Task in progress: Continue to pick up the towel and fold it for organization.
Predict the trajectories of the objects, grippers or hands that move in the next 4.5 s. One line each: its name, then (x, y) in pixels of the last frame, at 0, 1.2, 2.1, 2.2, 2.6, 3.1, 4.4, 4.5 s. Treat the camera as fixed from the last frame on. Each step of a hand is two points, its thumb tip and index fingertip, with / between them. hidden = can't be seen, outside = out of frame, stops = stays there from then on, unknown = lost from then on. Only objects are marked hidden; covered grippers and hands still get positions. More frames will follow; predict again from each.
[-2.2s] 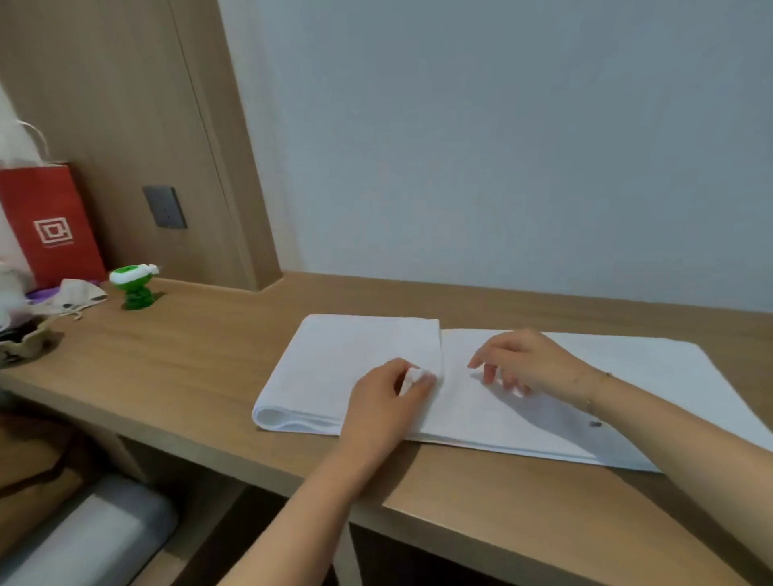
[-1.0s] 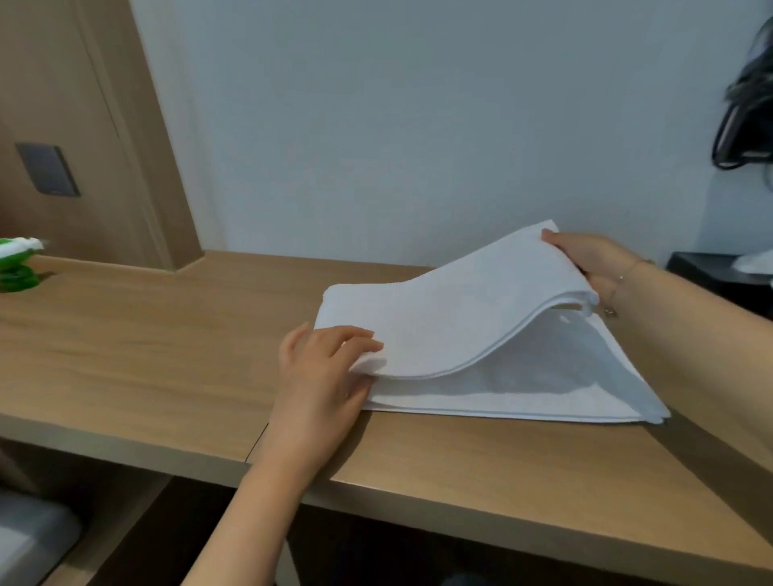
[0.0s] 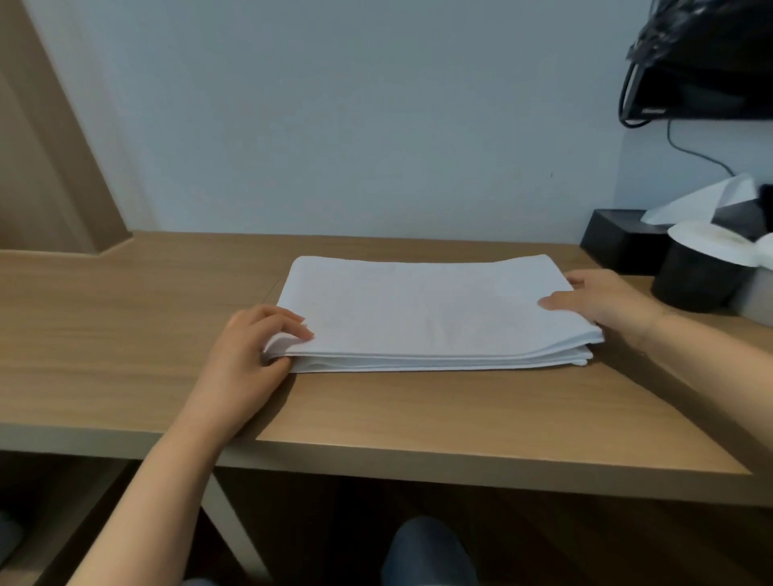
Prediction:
white towel: (429, 312) (426, 325) (430, 336) (430, 336) (421, 336) (423, 325) (330, 333) (331, 334)
left hand: (286, 355)/(312, 340) (359, 300)/(353, 276) (297, 289)/(297, 293) (307, 301)/(306, 312) (301, 292)/(283, 306) (303, 282)/(300, 263) (400, 314)/(392, 298) (429, 341)/(416, 312)
right hand: (537, 301)/(543, 293) (399, 302)/(407, 274) (396, 285)/(393, 273) (386, 300)/(387, 276) (385, 296)/(392, 270) (386, 284)/(409, 266) (480, 290)/(461, 287) (476, 290)/(459, 280)

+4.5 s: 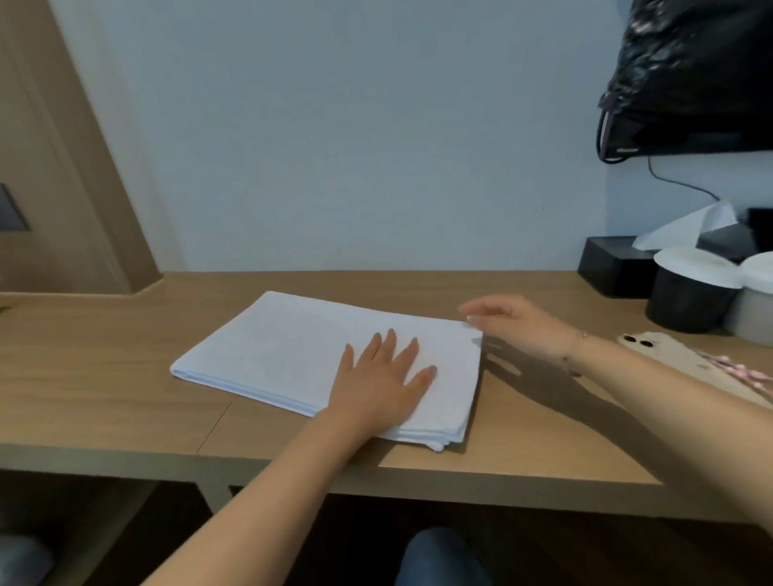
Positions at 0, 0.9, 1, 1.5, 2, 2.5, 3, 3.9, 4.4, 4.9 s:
white towel: (338, 362) (332, 377) (329, 378) (312, 367) (298, 304) (274, 268) (131, 25) outside hidden hidden
left hand: (428, 367)/(418, 340) (324, 488)/(341, 441) (315, 470)/(327, 426) (274, 367)/(281, 365) (275, 292)/(273, 280) (259, 255)/(256, 263) (107, 6)/(122, 19) outside unknown
right hand: (468, 319)/(454, 310) (445, 456)/(417, 381) (444, 474)/(413, 392) (396, 404)/(383, 369) (361, 288)/(373, 273) (340, 298)/(352, 287) outside/(241, 4) outside unknown

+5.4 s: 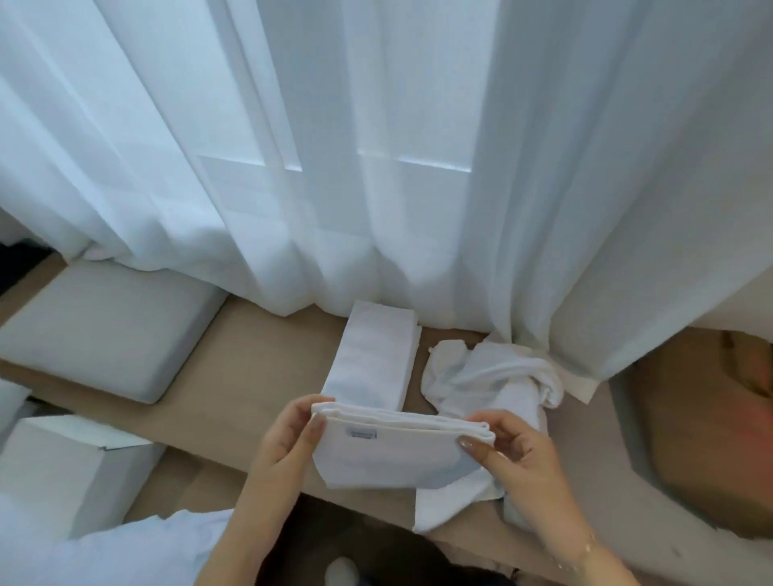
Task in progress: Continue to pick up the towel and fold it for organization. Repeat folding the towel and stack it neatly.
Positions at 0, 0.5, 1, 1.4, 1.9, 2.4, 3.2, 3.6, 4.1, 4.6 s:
white towel: (396, 447) (344, 367) (367, 355) (370, 367) stops
left hand: (328, 413)/(340, 404) (304, 326)/(315, 327) (354, 295)/(358, 303) (358, 311)/(354, 318) (359, 307)/(351, 310) (333, 389)/(330, 395) (335, 383)/(328, 375) (355, 398)/(357, 376) (367, 394)/(374, 373) (512, 390)/(515, 364)
right hand: (462, 442)/(459, 422) (395, 353)/(396, 348) (405, 309)/(406, 304) (406, 321)/(406, 321) (402, 319)/(410, 320) (389, 398)/(389, 404) (394, 391)/(404, 395) (370, 407)/(385, 389) (398, 412)/(409, 393) (532, 422)/(557, 404)

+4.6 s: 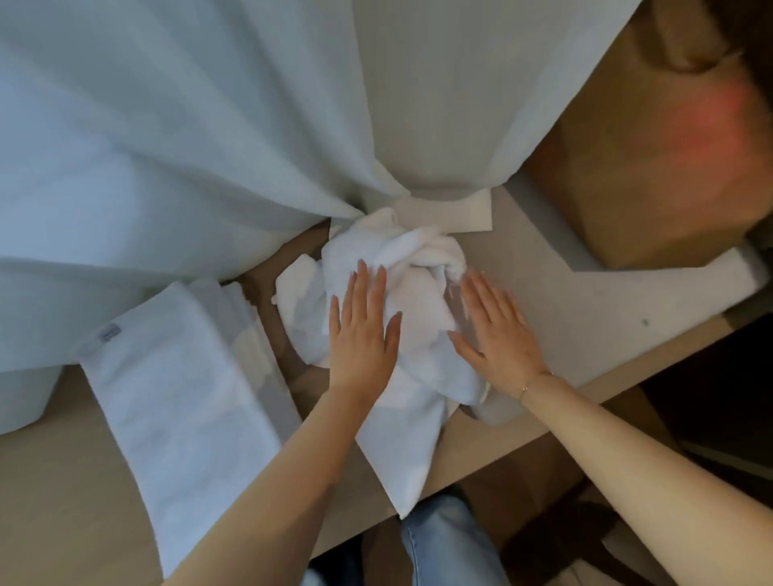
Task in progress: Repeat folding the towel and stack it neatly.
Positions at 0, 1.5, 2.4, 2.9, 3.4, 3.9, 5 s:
white towel: (405, 290) (156, 256) hidden hidden hidden hidden outside
right hand: (449, 329)/(464, 277) (365, 490)/(392, 392) unknown

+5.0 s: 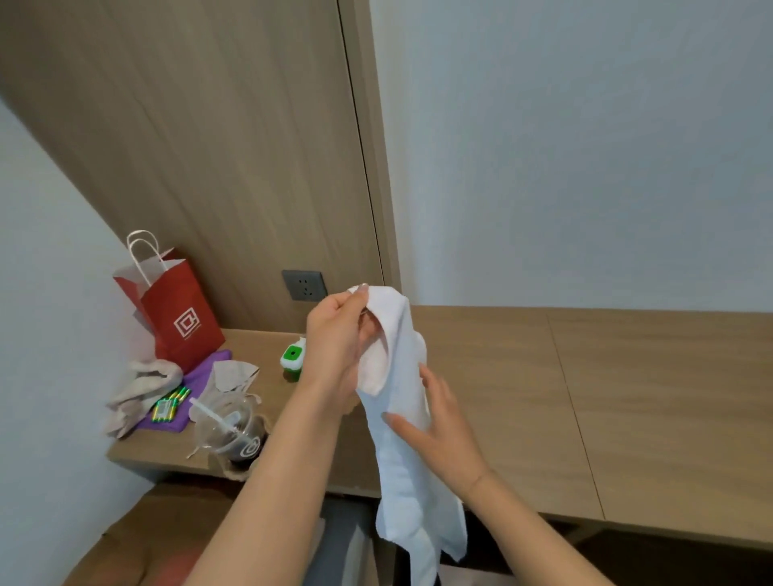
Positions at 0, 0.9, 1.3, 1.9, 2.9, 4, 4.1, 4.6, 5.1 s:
white towel: (405, 423) (424, 407) (537, 423) (728, 296) outside (550, 351) (550, 345) (537, 356) (541, 386)
left hand: (366, 290)/(370, 307) (405, 293)/(402, 274) (529, 285)/(519, 297) (679, 156)/(670, 181) outside (426, 393)/(412, 391) (451, 380)/(440, 374) (405, 393)/(408, 381) (463, 429)/(447, 408)
right hand: (386, 410)/(403, 370) (408, 258)/(403, 283) (552, 268)/(547, 297) outside/(764, 257) outside (464, 320)/(458, 317) (480, 337)/(469, 331) (509, 403)/(505, 371) (496, 423)/(500, 386)

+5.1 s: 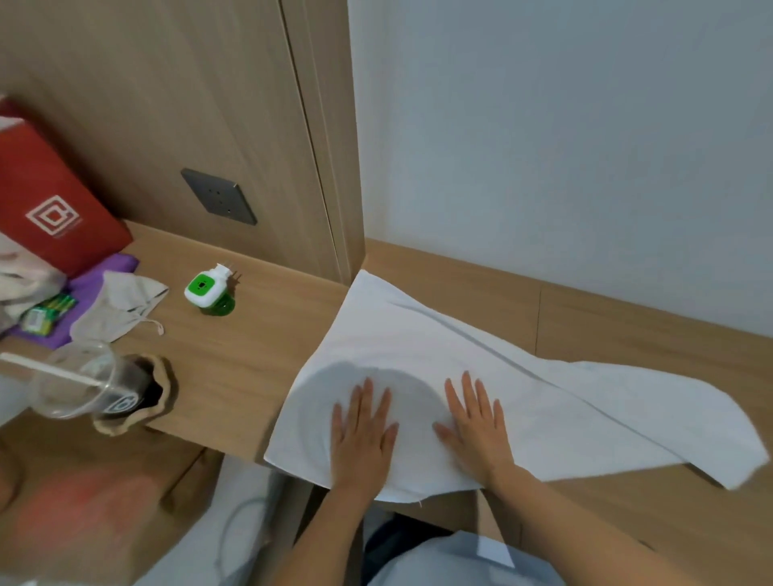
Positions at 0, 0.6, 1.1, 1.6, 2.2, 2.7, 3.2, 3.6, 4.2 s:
white towel: (501, 405) (501, 405) (533, 411) (553, 414) (670, 418) (599, 406) (543, 395) (533, 390) (554, 414)
left hand: (395, 422)/(385, 389) (524, 416)/(519, 382) (643, 433)/(642, 393) (656, 407)/(647, 405) (697, 344)/(715, 364) (665, 339)/(651, 319) (580, 388)/(561, 352) (606, 426)/(584, 393) (583, 423)/(565, 390)
right hand: (436, 419)/(455, 376) (632, 443)/(628, 422) (712, 484)/(706, 429) (768, 446)/(757, 447) outside outside (729, 449)/(726, 419) (731, 490)/(749, 500) outside

